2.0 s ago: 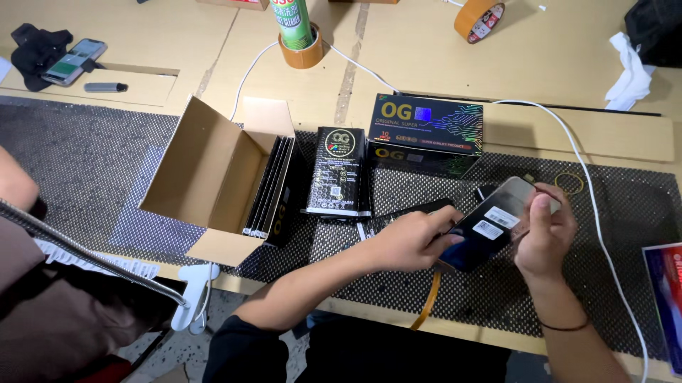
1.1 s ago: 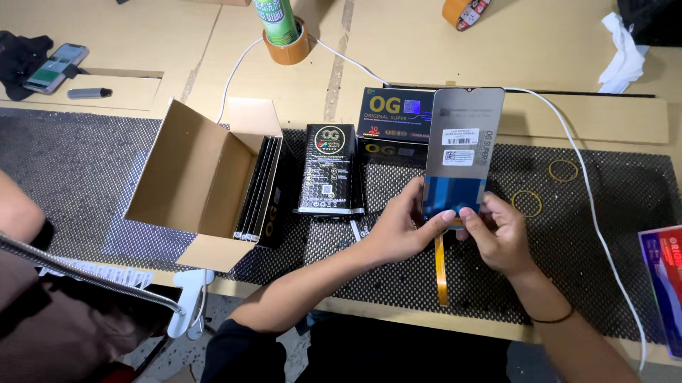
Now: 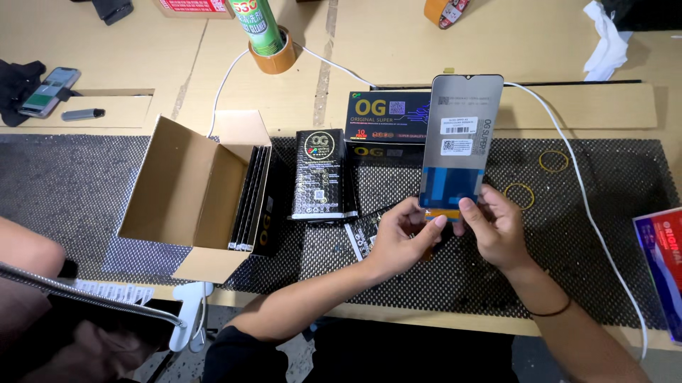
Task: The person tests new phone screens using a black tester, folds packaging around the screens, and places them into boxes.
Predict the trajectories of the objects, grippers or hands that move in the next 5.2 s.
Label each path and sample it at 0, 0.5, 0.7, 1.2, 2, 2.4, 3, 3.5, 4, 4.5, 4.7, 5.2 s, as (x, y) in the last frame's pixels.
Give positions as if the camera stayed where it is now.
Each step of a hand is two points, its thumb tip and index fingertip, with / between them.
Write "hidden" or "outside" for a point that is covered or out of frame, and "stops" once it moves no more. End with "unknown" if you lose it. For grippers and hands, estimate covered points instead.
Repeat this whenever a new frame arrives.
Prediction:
phone screen with orange flex cable: (459, 144) (455, 145) (454, 145) (453, 145) (448, 149) (456, 147) (508, 119) (498, 122) (472, 134) (460, 139) (454, 143) (431, 197)
left hand: (448, 218)/(445, 214) (445, 218)/(449, 219) (434, 213)/(446, 221) (428, 215)/(444, 222) (448, 219)/(442, 214) (447, 216)/(452, 213) (469, 252)/(484, 243) (475, 265)/(475, 263) (465, 264)/(466, 252) (464, 258)/(460, 238) (453, 227)/(465, 209) (448, 243)/(454, 243)
right hand: (462, 201)/(452, 196) (461, 201)/(450, 192) (463, 203)/(452, 195) (461, 203)/(450, 194) (450, 210)/(443, 202) (457, 208)/(449, 201) (508, 173)/(495, 168) (496, 175)/(485, 173) (474, 188)/(465, 182) (464, 192)/(456, 200) (463, 196)/(454, 202) (460, 236)/(452, 245)

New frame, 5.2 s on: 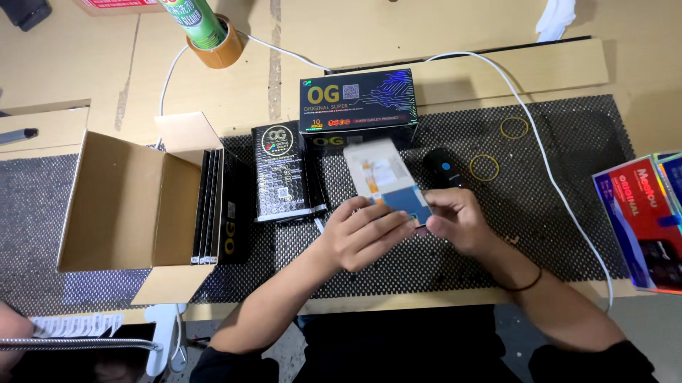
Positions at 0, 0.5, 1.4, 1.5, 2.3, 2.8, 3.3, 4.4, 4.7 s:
phone screen with orange flex cable: (388, 182) (389, 211) (397, 220) (398, 220) (403, 181) (427, 144) (441, 175) (352, 114) (371, 117)
left hand: (408, 229)/(415, 227) (396, 240)/(396, 231) (392, 232)/(394, 220) (394, 231)/(395, 217) (362, 197)/(367, 188) (377, 186)/(379, 156) (419, 227)/(424, 199) (371, 179)/(349, 152) (375, 186)/(354, 156)
right hand: (422, 218)/(418, 228) (405, 206)/(396, 193) (399, 211)/(390, 209) (400, 211)/(391, 208) (430, 172)/(447, 143) (489, 139)/(498, 131) (483, 148)/(486, 152) (485, 255)/(486, 239) (511, 242)/(513, 225)

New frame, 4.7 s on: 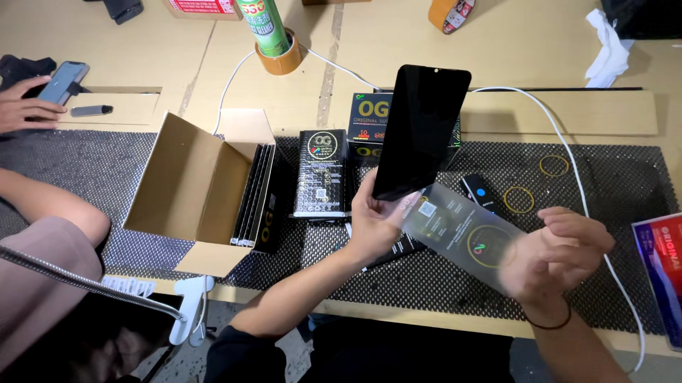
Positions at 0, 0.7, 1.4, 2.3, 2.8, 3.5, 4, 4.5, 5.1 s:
phone screen with orange flex cable: (421, 133) (414, 130) (423, 121) (409, 121) (406, 119) (407, 121) (404, 120) (435, 135) (427, 134)
left hand: (415, 196)/(399, 167) (412, 196)/(393, 168) (403, 189)/(406, 163) (401, 181)/(401, 164) (414, 190)/(405, 171) (413, 200)/(402, 162) (398, 185)/(390, 158) (410, 197)/(405, 173) (400, 190)/(403, 162)
right hand: (546, 265)/(549, 251) (470, 288)/(468, 277) (352, 286)/(348, 270) (328, 303)/(324, 284) (324, 300)/(315, 280) (324, 305)/(323, 289) (352, 310)/(356, 302) (486, 178)/(490, 188) (534, 112)/(534, 103)

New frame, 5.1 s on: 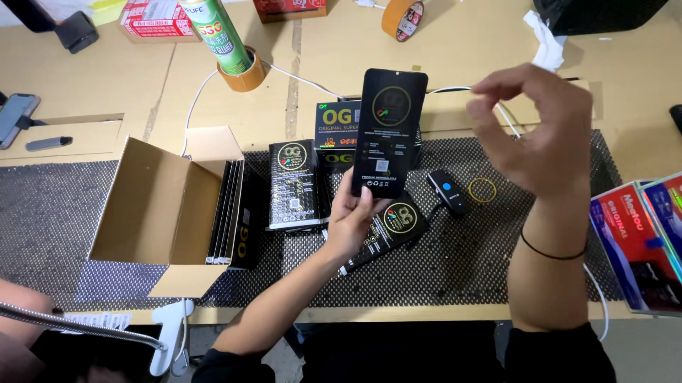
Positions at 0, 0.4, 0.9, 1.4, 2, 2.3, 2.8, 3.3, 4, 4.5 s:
phone screen with orange flex cable: (388, 134) (381, 126) (389, 131) (397, 134) (431, 171) (427, 169) (419, 162) (384, 134) (399, 119) (394, 121)
left hand: (369, 190)/(370, 163) (352, 182)/(359, 155) (358, 185)/(365, 157) (363, 190)/(372, 164) (383, 199)/(412, 179) (384, 197)/(401, 185) (392, 207)/(398, 209) (382, 196)/(389, 191) (395, 204)/(397, 200) (375, 198)/(397, 207)
right hand: (473, 103)/(473, 96) (432, 197)/(393, 187) (438, 160)/(391, 145) (451, 108)/(416, 78) (456, 138)/(465, 125) (451, 151)/(460, 137) (429, 136)/(442, 120) (382, 143)/(386, 137) (397, 119)/(399, 114) (393, 118)/(395, 115)

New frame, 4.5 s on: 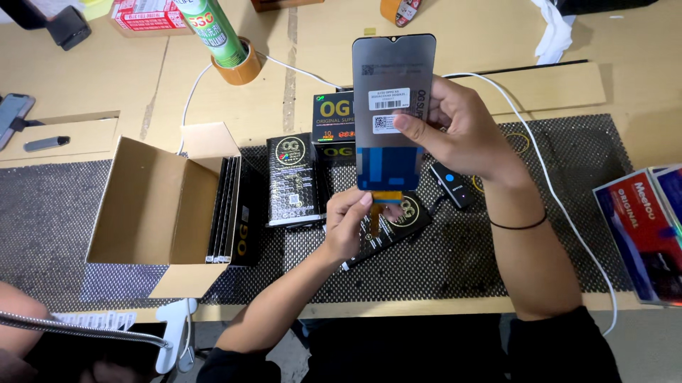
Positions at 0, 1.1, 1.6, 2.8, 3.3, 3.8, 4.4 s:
phone screen with orange flex cable: (392, 114) (433, 82) (452, 64) (410, 87) (373, 139) stops
left hand: (374, 194)/(397, 203) (401, 205)/(418, 189) (414, 235)/(418, 230) (356, 200)/(344, 179) (370, 181)/(364, 155) stops
right hand: (391, 111)/(392, 108) (441, 79)/(437, 66) (465, 46)/(455, 36) (412, 91)/(415, 67) (378, 144)/(380, 120) (431, 189)/(438, 173) (453, 192)/(450, 175)

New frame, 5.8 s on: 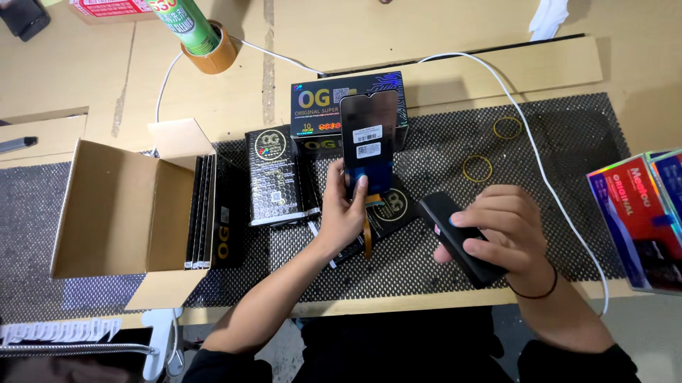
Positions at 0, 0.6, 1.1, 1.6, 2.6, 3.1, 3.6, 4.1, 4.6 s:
phone screen with orange flex cable: (369, 143) (368, 143) (366, 142) (370, 150) (444, 175) (470, 129) (475, 133) (474, 134) (441, 143)
small black scanner with blue button: (460, 239) (456, 242) (434, 192) (439, 156) (418, 159) (418, 159) hidden hidden hidden
black OG bubble sleeve: (373, 221) (373, 221) (373, 221) (373, 221) (364, 223) (374, 212) (378, 193) (376, 194) (372, 187)
left hand: (364, 177)/(360, 156) (363, 176)/(360, 156) (361, 176)/(358, 157) (359, 183)/(359, 163) (368, 193)/(388, 181) (397, 246)/(369, 181) (402, 223)/(377, 157) (402, 222)/(375, 151) (400, 211)/(368, 150)
right hand: (435, 252)/(462, 247) (430, 258)/(458, 252) (415, 204)/(426, 196) (435, 166)/(441, 160) (479, 146)/(493, 113) (513, 116)/(532, 99) (519, 117)/(539, 98) (518, 120)/(540, 100) (468, 136)/(485, 113)

